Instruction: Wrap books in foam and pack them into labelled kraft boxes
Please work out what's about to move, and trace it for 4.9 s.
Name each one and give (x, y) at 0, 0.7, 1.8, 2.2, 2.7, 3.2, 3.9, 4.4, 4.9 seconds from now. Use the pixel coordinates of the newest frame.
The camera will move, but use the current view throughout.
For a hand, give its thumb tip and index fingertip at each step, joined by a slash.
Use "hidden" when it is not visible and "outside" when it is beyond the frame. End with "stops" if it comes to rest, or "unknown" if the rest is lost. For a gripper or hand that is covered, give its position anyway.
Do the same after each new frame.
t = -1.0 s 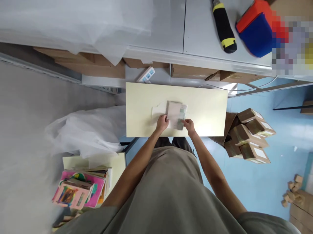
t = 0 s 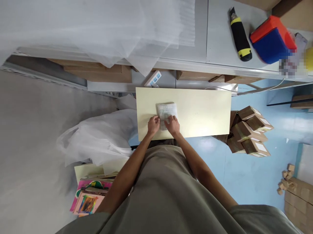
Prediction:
small book wrapped in white foam: (167, 114) (160, 112) (154, 106) stops
flattened kraft box with white labels: hidden hidden outside outside outside outside outside outside (196, 158)
left hand: (158, 119)/(159, 117) (151, 115)/(152, 111) (152, 161)/(150, 157) (149, 205)/(146, 198) outside outside outside outside (178, 186)/(168, 166)
right hand: (166, 121)/(167, 119) (166, 116)/(168, 119) (166, 146)/(165, 143) (164, 180)/(164, 174) outside/(146, 225) outside outside (173, 207)/(168, 178) (216, 153)/(213, 147)

